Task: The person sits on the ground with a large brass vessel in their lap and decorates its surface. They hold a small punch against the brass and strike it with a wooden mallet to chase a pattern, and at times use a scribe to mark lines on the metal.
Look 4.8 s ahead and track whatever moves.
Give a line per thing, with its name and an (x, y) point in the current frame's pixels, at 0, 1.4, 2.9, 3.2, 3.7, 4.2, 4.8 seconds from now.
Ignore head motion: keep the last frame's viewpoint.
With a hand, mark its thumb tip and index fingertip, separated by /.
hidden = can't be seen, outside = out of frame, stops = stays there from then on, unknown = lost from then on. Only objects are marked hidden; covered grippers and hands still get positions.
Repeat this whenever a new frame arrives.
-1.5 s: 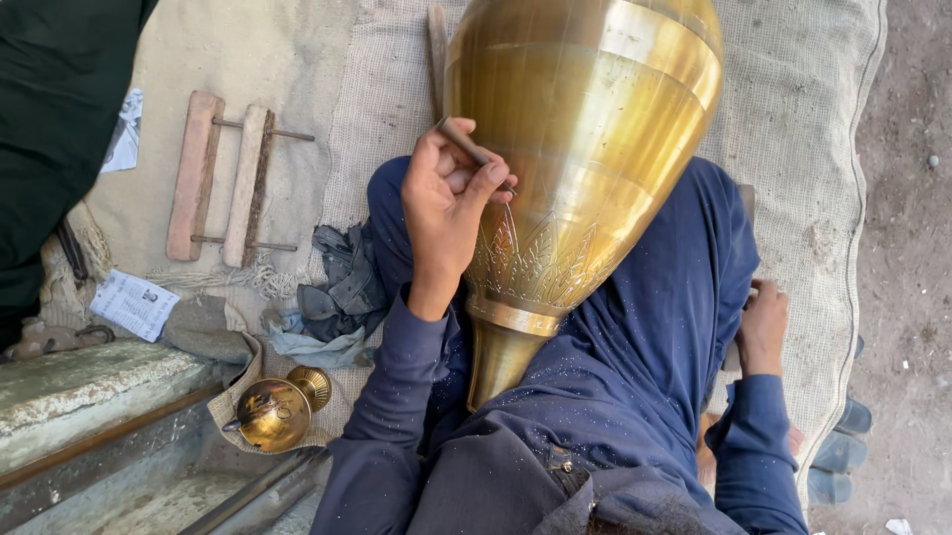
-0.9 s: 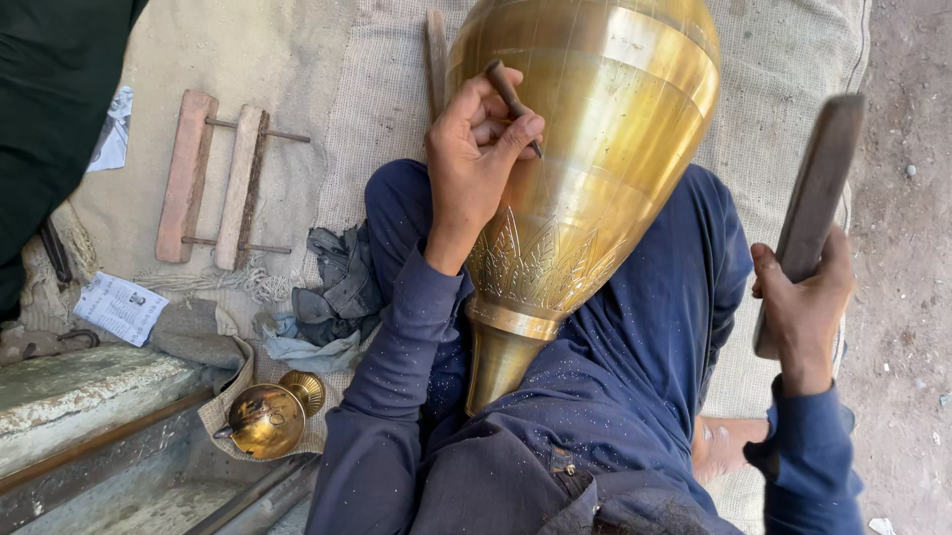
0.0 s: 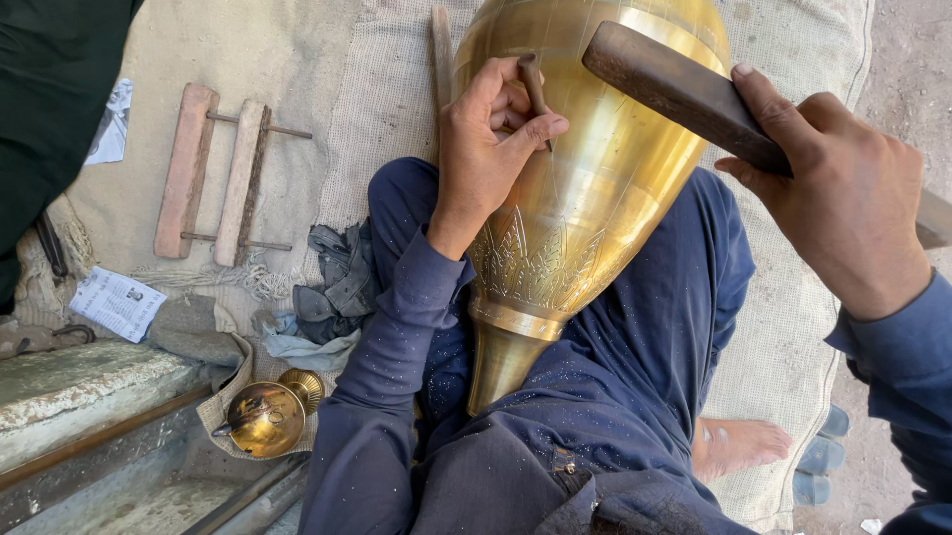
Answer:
small metal punch: (537, 98) (554, 98) (550, 115) (549, 117) (548, 129) (547, 132) (545, 142)
dark wooden bar mallet: (751, 128) (720, 49) (718, 57) (694, 74) (667, 84) (661, 72) (664, 104)
left hand: (559, 113)/(538, 70) (573, 122)/(563, 61) (572, 135)/(552, 77) (572, 138)/(550, 80) (570, 147)/(547, 90) (569, 152)/(547, 99) (568, 156)/(544, 102)
right hand: (725, 178)/(746, 78) (685, 90)/(675, 23) (676, 92)/(678, 57) (679, 103)/(665, 44) (661, 131)/(641, 61) (658, 125)/(646, 45) (665, 127)/(658, 63)

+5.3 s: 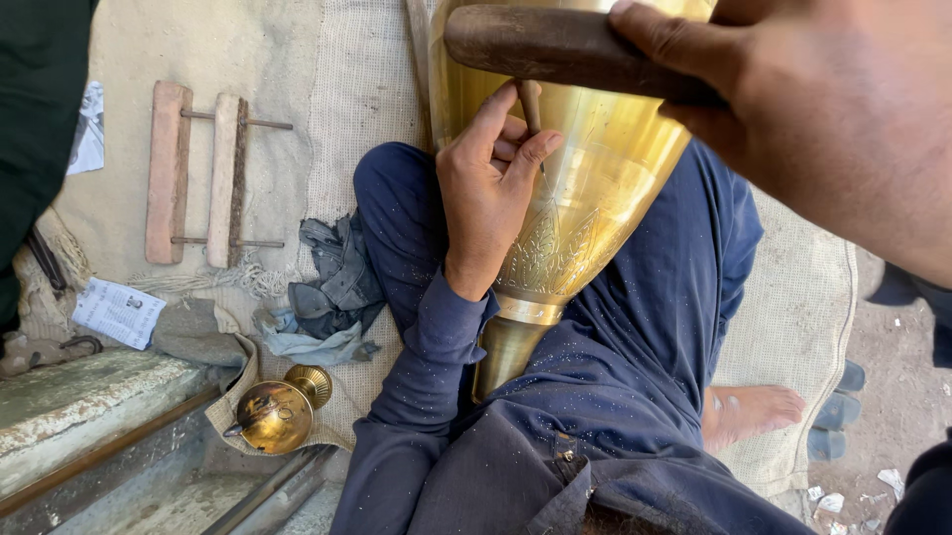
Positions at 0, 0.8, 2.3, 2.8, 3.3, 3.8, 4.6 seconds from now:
small metal punch: (534, 122) (532, 129) (535, 151) (534, 151) (461, 121) (612, 92) (617, 95)
dark wooden bar mallet: (662, 59) (644, 53) (660, 105) (661, 100) (724, 154) (719, 202) (812, 162)
left hand: (558, 135)/(526, 80) (555, 145)/(525, 95) (558, 161)/(523, 114) (557, 163)/(527, 114) (491, 133)/(460, 90) (613, 121)/(643, 40) (615, 126)/(651, 49)
right hand: (651, 111)/(620, 20) (640, 129)/(606, 25) (654, 159)/(619, 59) (665, 163)/(633, 76) (684, 211)/(752, 114) (685, 235)/(749, 166) (757, 191)/(797, 123)

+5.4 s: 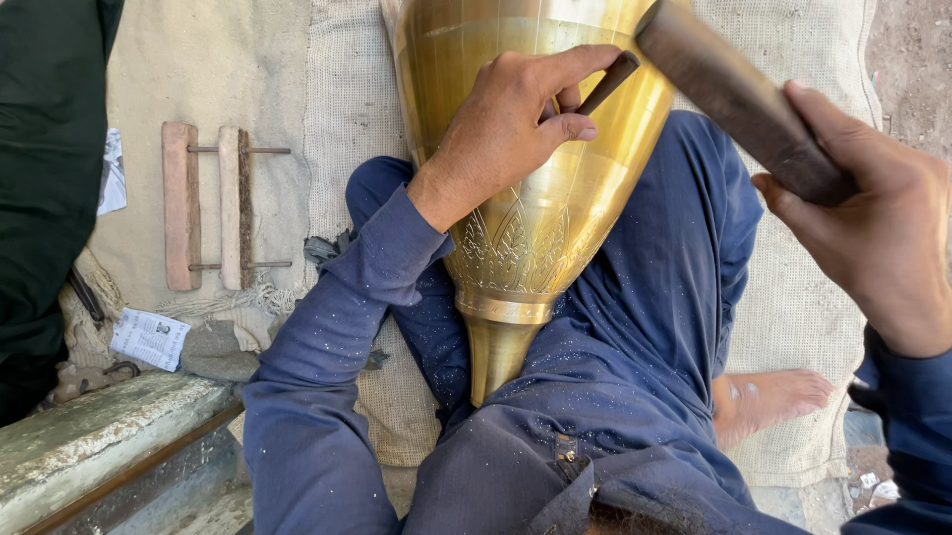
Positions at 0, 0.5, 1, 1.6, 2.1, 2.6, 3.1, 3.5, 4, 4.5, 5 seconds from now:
small metal punch: (597, 95) (596, 106) (595, 107) (593, 118) (593, 124) (591, 129) (589, 134) (587, 137) (584, 145) stops
dark wooden bar mallet: (781, 140) (809, 146) (813, 147) (792, 157) (824, 158) (767, 186) (756, 180) (770, 191) (746, 193) (735, 193) (835, 181)
left hand: (598, 130)/(621, 47) (598, 137)/(621, 58) (596, 141)/(618, 62) (592, 148)/(617, 75) (590, 153)/(617, 81) (588, 158)/(615, 85) (587, 162)/(615, 93) (581, 168)/(609, 98) (585, 173)/(608, 106) stops
right hand: (755, 185)/(807, 85) (751, 189)/(795, 128) (748, 204)/(800, 110) (735, 206)/(787, 124) (742, 214)/(781, 151) (737, 220)/(783, 147) (736, 227)/(785, 144) (732, 228)/(768, 166) (738, 237)/(790, 175) (730, 239)/(769, 188) (737, 216)/(780, 193)

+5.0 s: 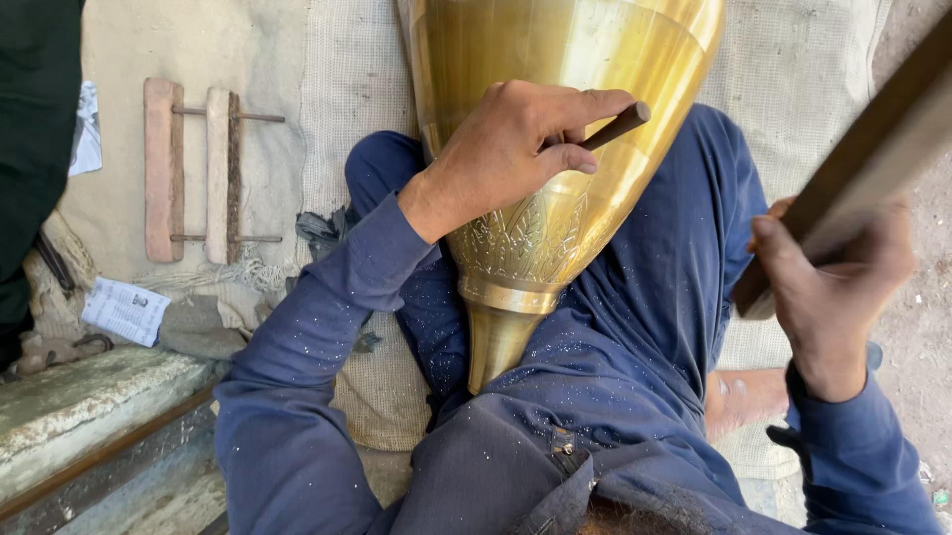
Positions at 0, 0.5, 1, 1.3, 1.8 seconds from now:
dark wooden bar mallet: (848, 186) (832, 176) (811, 176) (741, 195) (769, 205)
left hand: (597, 167)/(630, 96) (592, 169)/(621, 99) (594, 168)/(628, 97) (591, 173)/(629, 107) (584, 178)/(625, 116)
right hand: (746, 215)/(791, 194) (746, 228)/(803, 179) (725, 236)/(777, 166) (736, 234)/(798, 175) (729, 242)/(767, 212)

